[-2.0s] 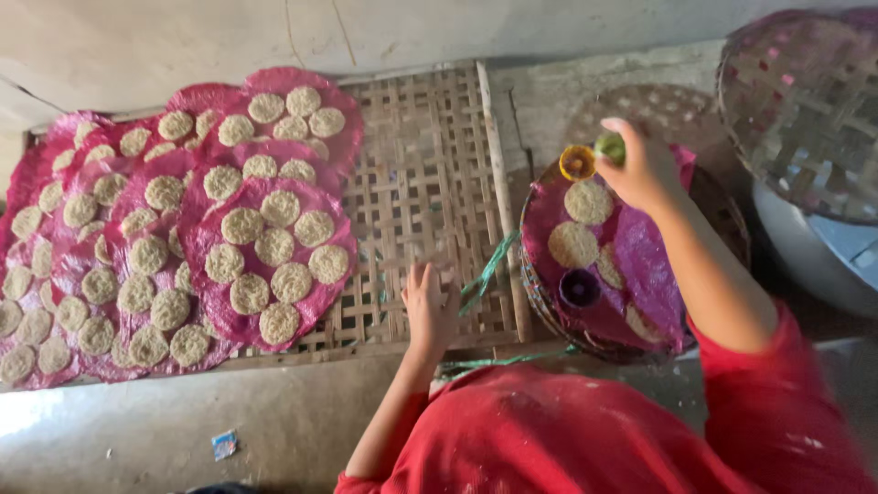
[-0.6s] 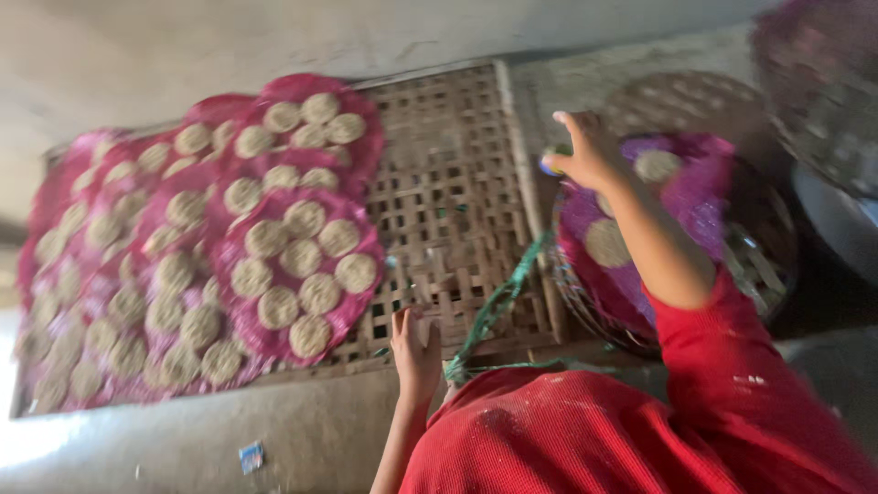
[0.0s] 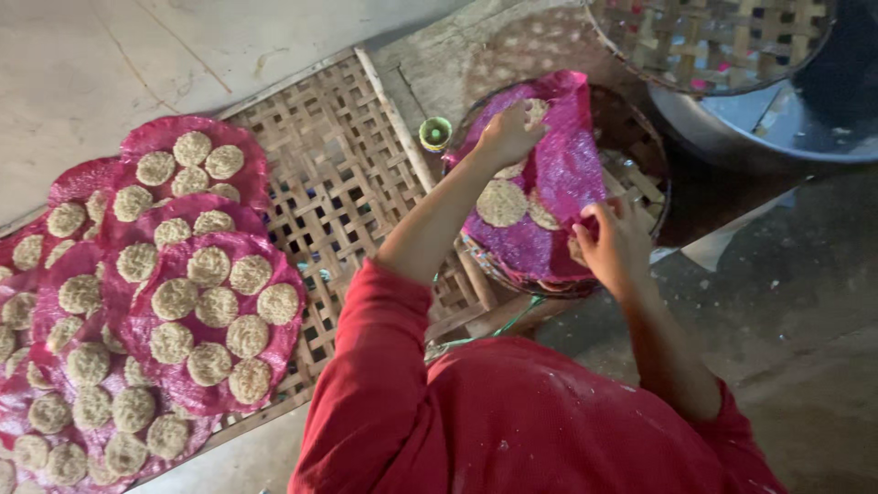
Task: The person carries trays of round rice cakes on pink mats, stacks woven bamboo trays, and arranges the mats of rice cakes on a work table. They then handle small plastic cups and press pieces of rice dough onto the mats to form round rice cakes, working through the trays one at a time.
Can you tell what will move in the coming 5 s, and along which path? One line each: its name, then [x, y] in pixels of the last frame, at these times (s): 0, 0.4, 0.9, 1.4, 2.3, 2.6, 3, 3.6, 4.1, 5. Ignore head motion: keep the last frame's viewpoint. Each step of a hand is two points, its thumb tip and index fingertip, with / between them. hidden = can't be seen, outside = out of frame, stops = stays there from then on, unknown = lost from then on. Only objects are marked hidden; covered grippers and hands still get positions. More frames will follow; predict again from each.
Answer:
pink mat with rice cakes: [532, 178] [555, 178] [562, 175] stops
round rice cake: hidden [578, 150] [574, 146] [577, 153] [595, 155] [628, 154] stops
round rice cake: hidden [593, 199] [593, 199] [593, 199] [593, 199] [593, 199] [592, 197] [630, 193] [642, 193] [642, 193]
left hand: [552, 128]/[535, 104] [651, 119]/[646, 127] [526, 152]/[523, 130] [413, 267]/[411, 253] [511, 218]/[511, 197] [496, 225]/[496, 205] [493, 234]/[492, 213] [482, 235]/[483, 216] [478, 215]/[475, 194] [471, 213]/[450, 205]
right hand: [577, 227]/[591, 211] [627, 213]/[638, 210] [597, 152]/[597, 140] [593, 139]/[589, 133] [606, 157]/[622, 138] [644, 144]/[665, 128] [585, 207]/[606, 192] [654, 179]/[654, 177] [684, 213]/[686, 202] [677, 159]/[688, 152]

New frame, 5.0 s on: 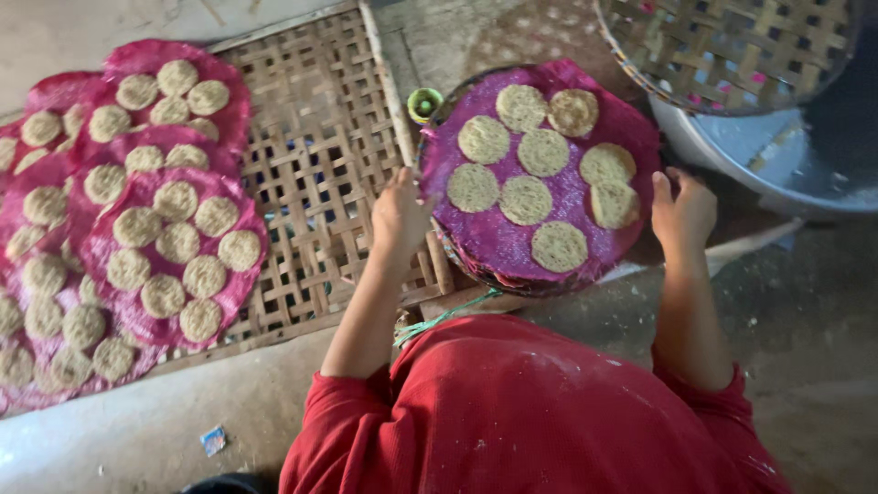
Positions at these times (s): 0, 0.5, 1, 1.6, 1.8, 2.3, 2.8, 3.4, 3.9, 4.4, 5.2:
pink mat with rice cakes: [538, 173] [569, 149] [372, 116] [243, 218] [244, 216] [246, 215] [256, 217] [252, 213] [205, 205] outside outside
round rice cake: [606, 165] [620, 142] [424, 91] [266, 203] [266, 203] [266, 203] [266, 203] [260, 202] [177, 200] hidden hidden
round rice cake: [613, 204] [630, 180] [453, 134] [298, 225] [298, 225] [298, 227] [327, 225] [311, 225] [237, 213] hidden hidden
left hand: [436, 196]/[418, 184] [461, 146]/[464, 143] [225, 147]/[224, 98] [267, 245]/[263, 233] [296, 236]/[273, 228] [288, 239]/[266, 228] [186, 286]/[159, 281] [157, 257]/[153, 252] [89, 252]/[88, 244] outside [270, 262]/[265, 254]
right hand: [657, 176]/[670, 171] [679, 141]/[679, 139] [478, 90]/[484, 81] [367, 228]/[362, 214] [326, 233]/[320, 223] [293, 218]/[300, 209] [331, 219]/[334, 197] [268, 154]/[272, 140] [192, 129]/[204, 128] outside [395, 315]/[395, 305]

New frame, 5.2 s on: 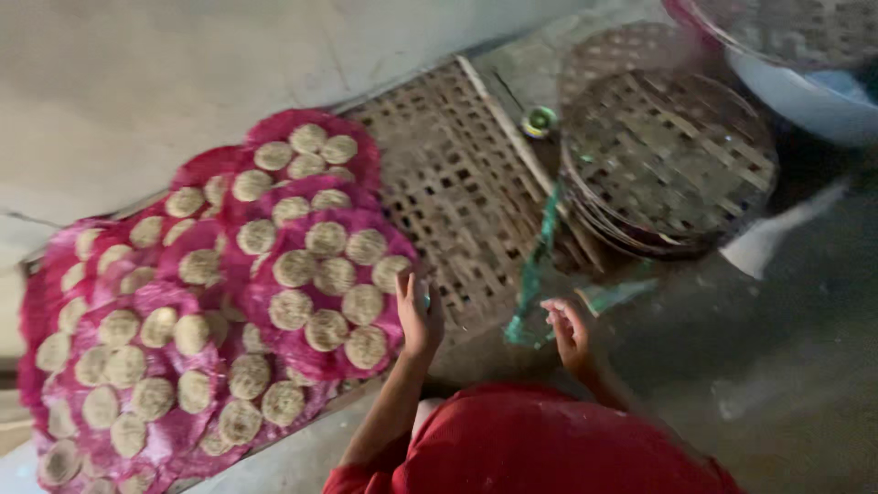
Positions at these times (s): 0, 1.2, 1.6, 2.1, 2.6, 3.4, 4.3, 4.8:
round woven bamboo tray: [669, 158] [652, 121] [781, 2] [764, 17] stops
green plastic cup: hidden hidden [599, 147] [599, 147] [571, 138] hidden hidden hidden
blue plastic cup: hidden hidden [712, 120] [719, 114] [693, 128] [563, 154] [540, 114] [540, 114]
left hand: [434, 284]/[431, 276] [557, 139]/[538, 118] [676, 16]/[664, 2] [578, 103]/[548, 89] [562, 152]/[535, 137] [590, 161]/[550, 126] [584, 201]/[555, 181] [564, 159]/[551, 152]
right hand: [559, 314]/[552, 306] [789, 130]/[784, 123] outside/[877, 13] [768, 130]/[752, 108] [705, 134]/[709, 104] [691, 159]/[701, 110] [735, 160]/[741, 152] [742, 141]/[742, 139]

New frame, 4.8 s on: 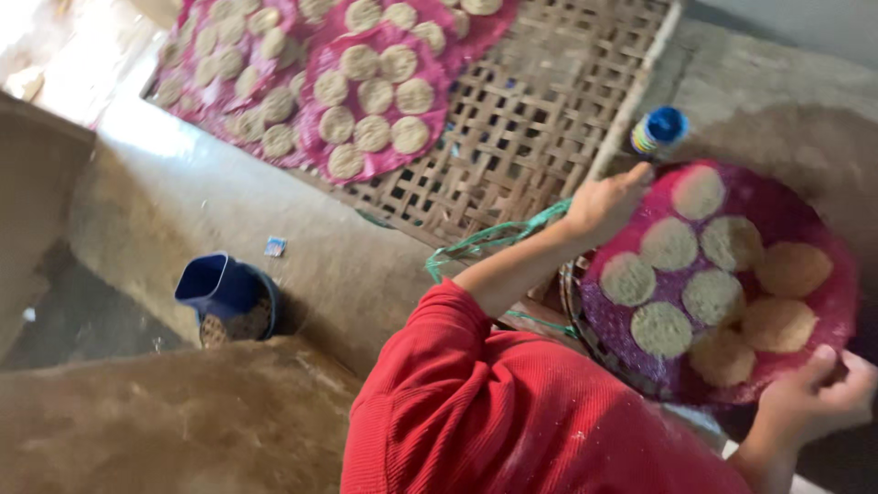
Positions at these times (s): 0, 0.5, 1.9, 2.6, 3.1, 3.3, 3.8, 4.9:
dark pink mat with rice cakes: [720, 281] [539, 123] [409, 131] stops
round woven bamboo tray: hidden [694, 264] [685, 243] outside outside stops
orange plastic cup: hidden hidden hidden [821, 323] [813, 314] [721, 247] [651, 347] [681, 124]
left hand: [641, 194]/[639, 176] [418, 79]/[410, 76] [553, 178]/[558, 159] [675, 205]/[700, 183] [567, 230]/[578, 213] [552, 226]/[563, 210] [591, 238]/[591, 213] [599, 231]/[606, 200]
right hand: [821, 363]/[827, 363] [636, 108]/[639, 114] [765, 382]/[784, 373] outside [791, 306]/[865, 286] [709, 266]/[741, 232] [633, 360]/[651, 316] [754, 252]/[813, 231]

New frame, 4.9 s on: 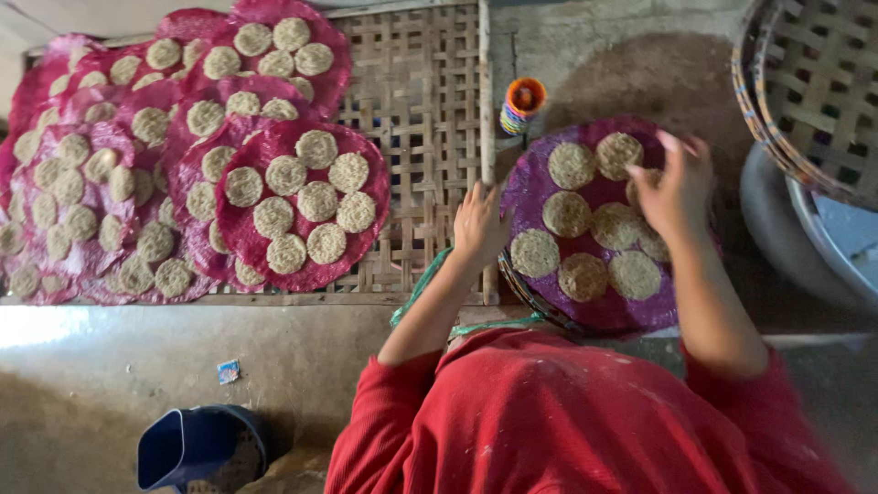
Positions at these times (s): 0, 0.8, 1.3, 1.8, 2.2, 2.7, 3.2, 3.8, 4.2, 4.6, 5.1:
pink mat with rice cakes: [601, 226] [615, 227] [432, 140] [258, 189] [262, 201] stops
round woven bamboo tray: hidden hidden [604, 233] [604, 233] [606, 228] [691, 187] [791, 165] outside stops
green plastic cup: hidden hidden hidden hidden hidden hidden [522, 235] [524, 238] [552, 249] hidden hidden
purple plastic cup: hidden hidden hidden hidden hidden hidden [652, 153] [652, 153] [645, 155] [662, 202] [662, 317]
left hand: [509, 212]/[500, 183] [534, 159]/[531, 148] [291, 147]/[284, 159] [226, 180]/[173, 174] [502, 214]/[491, 191] [456, 198]/[457, 193] [484, 207]/[466, 177] [530, 255]/[522, 210] [562, 277]/[558, 229] [628, 342]/[651, 302] [630, 337]/[657, 276]
right hand: [632, 170]/[664, 135] [716, 230]/[722, 237] [527, 83]/[520, 90] [434, 171]/[426, 154] [697, 271]/[723, 258] [812, 256]/[817, 241] unknown

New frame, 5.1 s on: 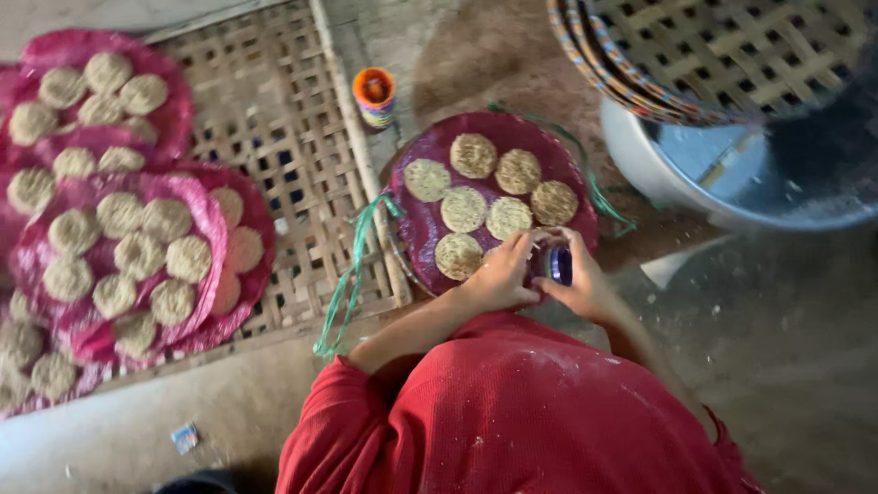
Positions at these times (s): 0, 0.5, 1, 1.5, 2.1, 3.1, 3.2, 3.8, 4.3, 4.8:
dark pink mat with rice cakes: [491, 203] [491, 203] [491, 203] [500, 209] [495, 189] [124, 136] [124, 160] stops
orange plastic cup: [373, 86] [373, 86] [373, 86] [373, 86] [373, 86] [373, 86] [373, 86] [381, 87] [379, 90] [386, 104]
purple plastic cup: [558, 265] [403, 173] [424, 102] [424, 102] [424, 102] [424, 102] [424, 102] [432, 101] [389, 67] [400, 86]
left hand: [536, 292]/[543, 229] [393, 280]/[338, 241] [410, 238]/[396, 215] [401, 177]/[398, 171] [422, 143]/[421, 133] outside [154, 255]/[164, 251] [399, 125]/[351, 79] [412, 107]/[366, 68] [405, 109]/[389, 91]
right hand: [536, 281]/[553, 229] [403, 193]/[395, 150] [466, 107]/[488, 58] [579, 209]/[590, 199] [518, 163]/[518, 152] [269, 19]/[268, 0] [432, 131]/[432, 112] [404, 117]/[431, 53] [361, 84]/[363, 21] [570, 251]/[598, 244]

